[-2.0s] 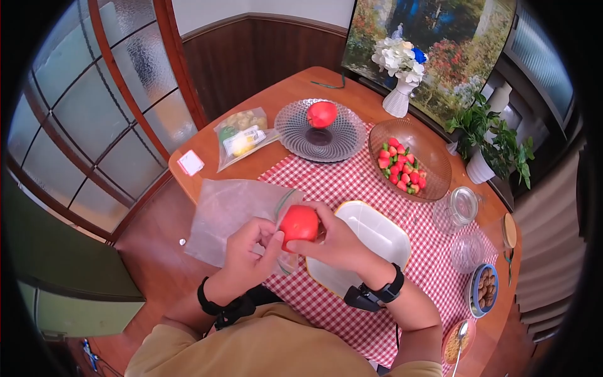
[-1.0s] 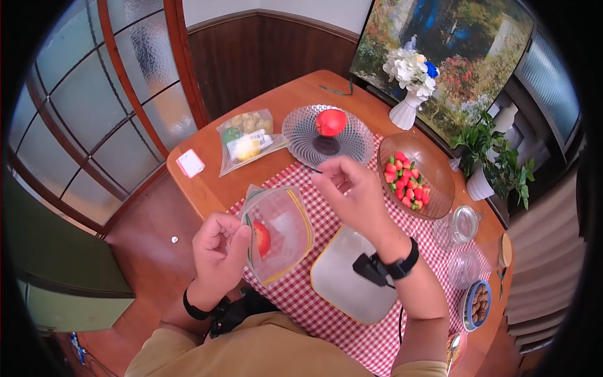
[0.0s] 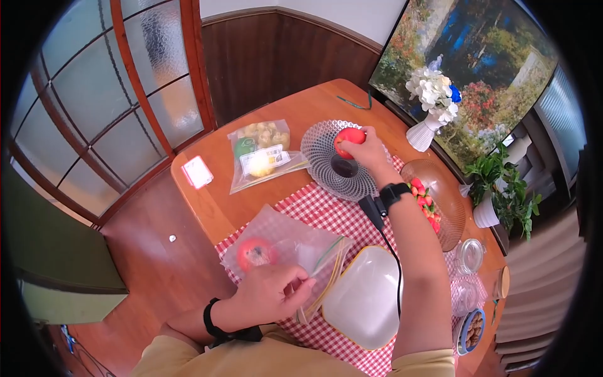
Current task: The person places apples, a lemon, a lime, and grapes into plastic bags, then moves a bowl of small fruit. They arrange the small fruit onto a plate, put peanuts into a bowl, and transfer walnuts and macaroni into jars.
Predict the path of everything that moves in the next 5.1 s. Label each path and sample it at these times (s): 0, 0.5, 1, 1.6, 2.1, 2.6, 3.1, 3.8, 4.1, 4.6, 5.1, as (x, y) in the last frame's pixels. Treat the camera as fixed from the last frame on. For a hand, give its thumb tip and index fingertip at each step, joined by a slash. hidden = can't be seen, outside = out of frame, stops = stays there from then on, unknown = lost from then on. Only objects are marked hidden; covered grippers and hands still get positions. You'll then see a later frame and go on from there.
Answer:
red apple: (256, 254) hidden hidden hidden (284, 288) (289, 290) (290, 287) (292, 294) (296, 301) hidden hidden
red apple: (350, 142) (318, 281) (268, 261) (281, 291) (281, 265) (290, 264) (291, 262) (297, 273) (303, 279) (304, 287) (301, 287)
clear zip bag with red logo: (285, 256) (276, 250) (274, 232) (282, 264) (282, 260) (292, 264) (293, 264) (297, 274) (302, 281) (302, 288) (300, 296)
left hand: (311, 284)/(303, 283) (274, 253)/(267, 262) (248, 224)/(248, 239) (265, 254)/(259, 250) (245, 270)/(234, 259) (252, 255)/(250, 244) (254, 251)/(247, 244) (272, 265)/(269, 260) (280, 271)/(277, 266) (289, 285)/(296, 281) (293, 293)/(298, 290)
right hand: (341, 146)/(361, 129) (336, 293)/(302, 238) (325, 270)/(327, 237) (333, 276)/(325, 261) (340, 257)/(348, 246) (353, 252)/(358, 228) (351, 249)/(356, 246) (339, 262)/(345, 261) (338, 274)/(346, 270) (330, 288)/(320, 281) (318, 301)/(319, 294)

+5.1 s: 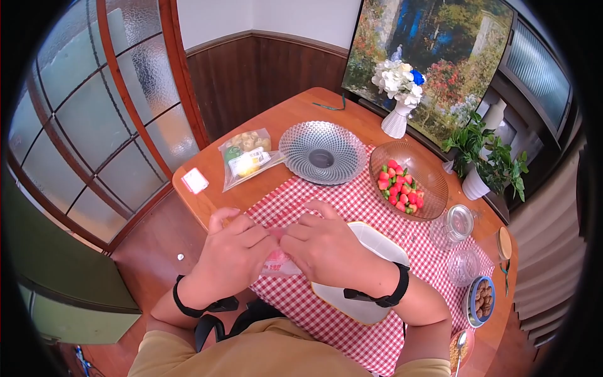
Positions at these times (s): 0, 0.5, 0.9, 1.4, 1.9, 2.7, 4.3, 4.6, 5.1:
red apple: hidden hidden (227, 230) (196, 168) stops
red apple: (276, 245) (275, 246) (207, 203) (211, 177) (210, 180) stops
clear zip bag with red logo: (278, 256) (277, 255) (222, 204) (208, 169) (206, 170) (212, 178) stops
zip bag with lemon, lime and grapes: (247, 156) (247, 156) (247, 156) (247, 156) (247, 156) (250, 144) stops
left hand: (267, 248)/(271, 244) (264, 248)/(263, 243) (192, 197)/(187, 195) (208, 189)/(208, 188) (221, 201)/(218, 188) (258, 165)/(256, 162) (242, 184)/(236, 157) (267, 190)/(263, 166) (302, 179)/(297, 188)
right hand: (290, 256)/(290, 247) (296, 251)/(295, 248) (312, 240)/(316, 206) (327, 247)/(333, 227) (331, 230)/(337, 225) (356, 230)/(359, 231) unknown

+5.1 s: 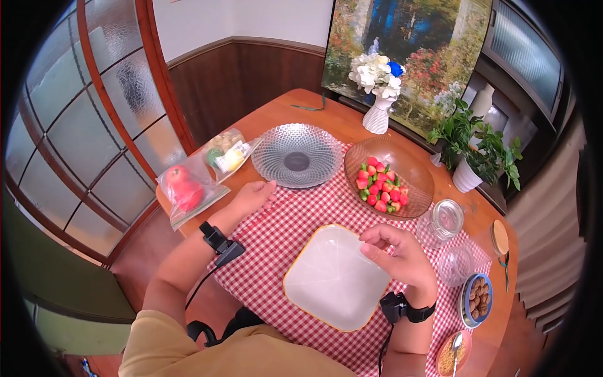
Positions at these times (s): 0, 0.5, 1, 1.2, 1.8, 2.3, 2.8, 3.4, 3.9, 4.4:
gray textured glass plate: (297, 156) (297, 156) (295, 156) (293, 154) (293, 153) (297, 150) (313, 149) stops
left hand: (274, 184)/(272, 194) (267, 179)/(274, 183) (275, 182)/(278, 185) (275, 183)/(279, 186) (275, 184)/(280, 190) (277, 181)/(281, 191) (280, 183)/(280, 196) (304, 201)/(301, 212) (324, 233)/(311, 240) (310, 263)/(298, 269)
right hand: (362, 249)/(364, 243) (340, 246)/(342, 244) (313, 196)/(313, 207) (312, 178)/(308, 191) (314, 179)/(307, 184) (317, 178)/(310, 180) (358, 200)/(351, 209) (409, 209)/(397, 215) (406, 225)/(397, 221) (411, 240)/(404, 228)

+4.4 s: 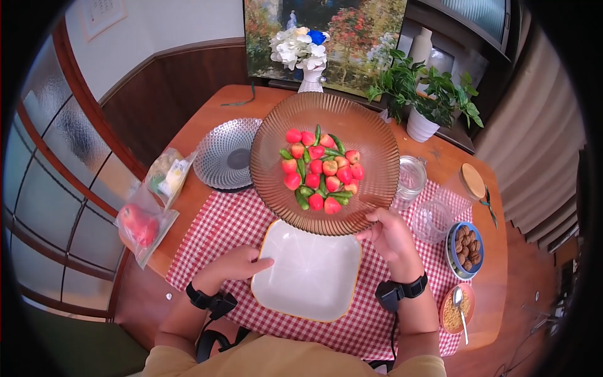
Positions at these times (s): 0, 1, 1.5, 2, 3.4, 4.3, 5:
brown ribbed glass bowl of small fruit: (324, 163) (307, 199) (278, 205) (250, 219) (321, 269) stops
white square dish with yellow rim: (307, 270) (304, 283) (307, 280) (341, 212) (330, 168) stops
left hand: (272, 263)/(265, 270) (252, 239)/(262, 230) (221, 253)/(232, 232) (194, 271)/(204, 249) (238, 232)/(247, 250) (230, 183)/(245, 191) (223, 191)/(234, 194)
right hand: (369, 213)/(359, 201) (376, 230)/(360, 223) (345, 271)/(339, 276) (358, 231)/(350, 233) (383, 231)/(361, 223) stops

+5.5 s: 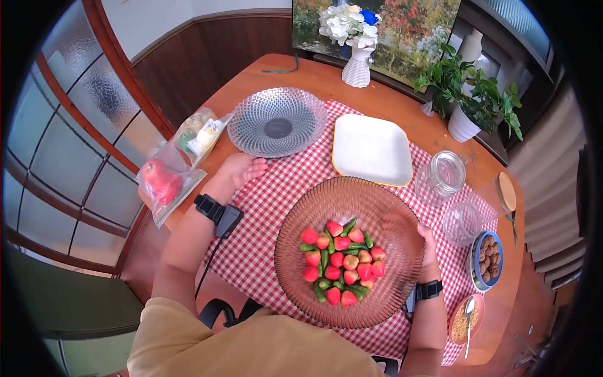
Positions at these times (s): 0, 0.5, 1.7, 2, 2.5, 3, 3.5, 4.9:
clear zip bag with red logo: (168, 185) (168, 185) (168, 185) (168, 185) (168, 185) (168, 185) (168, 185) (156, 155)
zip bag with lemon, lime and grapes: (200, 135) (200, 135) (183, 105) (190, 108) (196, 121) (206, 92) (282, 106) (307, 101)
left hand: (255, 153)/(261, 155) (265, 157)/(269, 157) (165, 87)/(161, 91) (173, 80)/(170, 92) (185, 99)/(184, 109) (186, 57)/(188, 66) (280, 63)/(280, 71) (152, 158)/(146, 160)

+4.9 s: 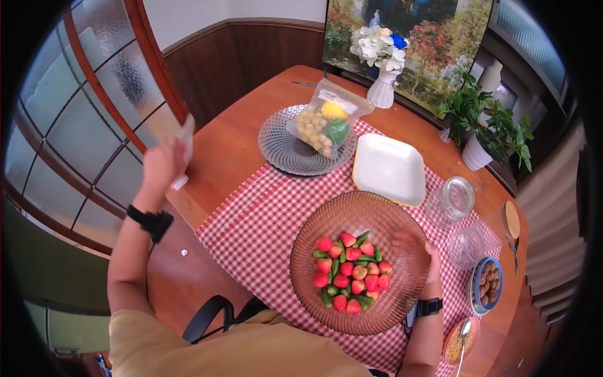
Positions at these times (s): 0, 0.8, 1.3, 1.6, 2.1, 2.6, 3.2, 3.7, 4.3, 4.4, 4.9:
red apple: hidden (302, 132) (300, 146) (300, 146) (300, 146) (300, 147) (246, 149) (216, 164) (226, 141) (228, 138) (231, 135)
red apple: hidden (270, 110) (275, 129) (275, 129) (275, 129) (274, 129) (219, 135) (188, 161) (201, 136) (204, 132) (208, 129)
clear zip bag with red logo: (185, 146) (281, 107) (281, 130) (281, 130) (281, 130) (279, 130) (228, 136) (198, 161) (209, 138) (212, 133) (216, 130)
zip bag with lemon, lime and grapes: (327, 120) (327, 120) (327, 120) (327, 120) (327, 120) (336, 115) (284, 105) (233, 121) (245, 108) (249, 105) (253, 102)
gray textured glass plate: (305, 140) (305, 140) (305, 140) (305, 140) (305, 140) (311, 142) (262, 143) (223, 153) (233, 131) (235, 129) (237, 128)
left hand: (179, 148)/(173, 150) (250, 84)/(253, 91) (254, 118)/(258, 121) (239, 138)/(237, 141) (279, 160)/(285, 169) (278, 161)/(285, 164) (226, 168)/(235, 169) (204, 185)/(212, 184) (214, 158)/(221, 158) (215, 154)/(222, 155) (270, 161)/(270, 170)

